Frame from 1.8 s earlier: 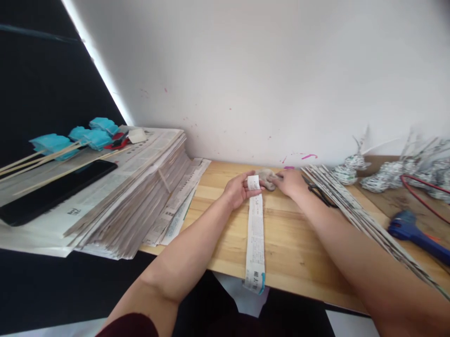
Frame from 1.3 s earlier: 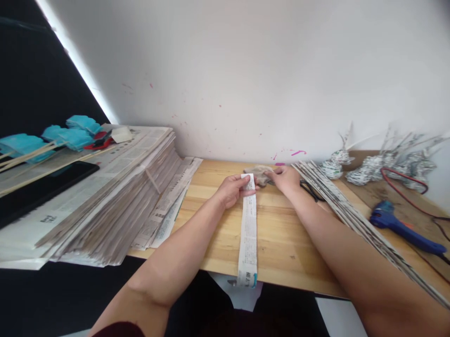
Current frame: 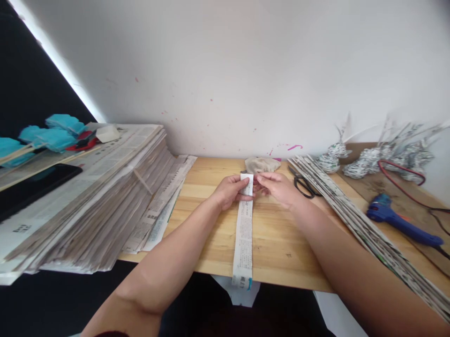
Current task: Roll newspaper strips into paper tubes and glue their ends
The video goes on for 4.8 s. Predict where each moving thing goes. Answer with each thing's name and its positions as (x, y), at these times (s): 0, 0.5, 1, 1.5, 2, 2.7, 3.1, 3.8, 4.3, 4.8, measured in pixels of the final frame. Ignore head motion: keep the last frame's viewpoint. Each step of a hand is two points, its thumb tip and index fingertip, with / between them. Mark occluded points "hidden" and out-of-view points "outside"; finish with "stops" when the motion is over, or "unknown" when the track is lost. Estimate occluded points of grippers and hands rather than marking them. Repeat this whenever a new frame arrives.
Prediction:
left hand: (253, 179)/(256, 179) (253, 181)/(255, 183) (255, 184)/(258, 185) (251, 181)/(255, 184) (257, 180)/(254, 185) (260, 184)/(257, 186) (261, 183)/(258, 188) (258, 184)/(255, 186) (256, 183)/(254, 189) (257, 184)/(256, 190)

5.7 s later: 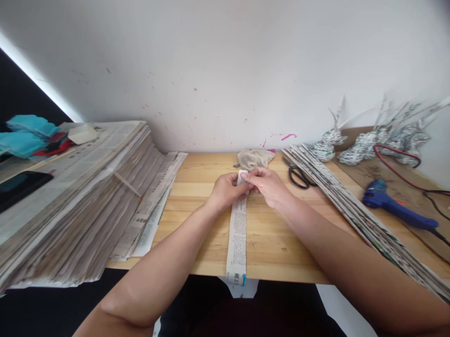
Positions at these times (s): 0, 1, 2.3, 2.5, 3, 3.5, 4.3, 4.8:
right hand: (240, 173)/(251, 178) (240, 176)/(248, 178) (242, 175)/(247, 178) (241, 175)/(248, 178) (242, 175)/(243, 178) (243, 170)/(249, 178) (252, 166)/(256, 168) (244, 177)/(245, 181)

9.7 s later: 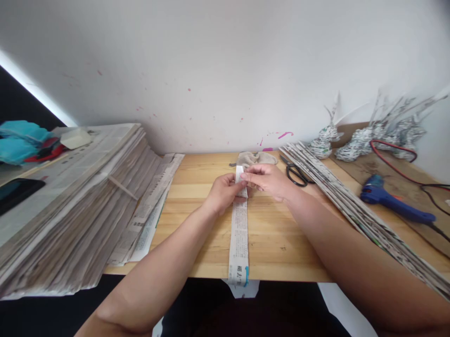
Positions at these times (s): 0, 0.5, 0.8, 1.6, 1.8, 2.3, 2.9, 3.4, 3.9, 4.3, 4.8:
left hand: (252, 181)/(248, 181) (255, 183)/(252, 185) (255, 183)/(254, 186) (256, 184)/(256, 187) (255, 185)/(256, 187) (257, 186)/(258, 189) (258, 189)/(258, 191) (257, 188)/(260, 192) (259, 192)/(261, 195) stops

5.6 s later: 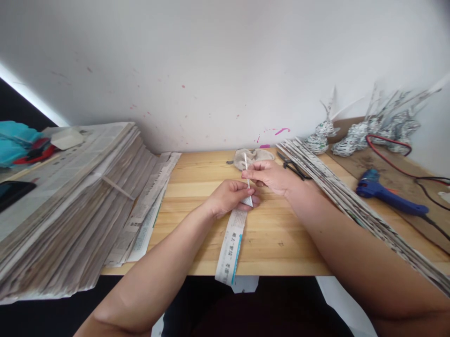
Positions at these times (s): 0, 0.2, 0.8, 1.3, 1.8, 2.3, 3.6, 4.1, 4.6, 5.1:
newspaper strip: (236, 226) (234, 225) (234, 225) (234, 223) (235, 223) (236, 223) (236, 222) (238, 222) (237, 216) (236, 217)
right hand: (241, 174)/(247, 178) (242, 171)/(245, 177) (242, 168)/(250, 174) (241, 175)/(244, 181) (242, 175)/(245, 180) (243, 170)/(249, 176) (245, 173)/(243, 178) (243, 173)/(247, 177) (249, 167)/(248, 168) (244, 164)/(242, 172)

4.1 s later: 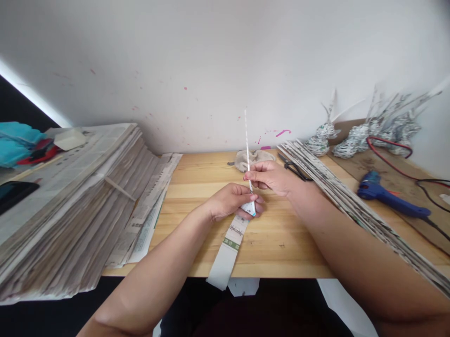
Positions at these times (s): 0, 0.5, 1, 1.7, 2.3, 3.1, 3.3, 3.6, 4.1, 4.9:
newspaper strip: (239, 224) (238, 218) (237, 218) (239, 219) (240, 219) (233, 202) (236, 200) (239, 199) (240, 199) (233, 198)
left hand: (262, 196)/(264, 202) (256, 187)/(257, 194) (255, 188)/(257, 194) (260, 194)/(261, 199) (261, 193)/(262, 199) (240, 169)/(244, 173) (234, 163)/(238, 167) (231, 163)/(235, 165) (229, 164)/(233, 165) (230, 163)/(232, 168)
right hand: (244, 174)/(248, 179) (250, 169)/(249, 170) (246, 166)/(243, 174) (245, 168)/(245, 174) (246, 171)/(244, 177) (241, 182)/(241, 175) (233, 179)/(240, 178) (234, 174)/(241, 174) (237, 174)/(243, 174) (235, 182)/(239, 182)

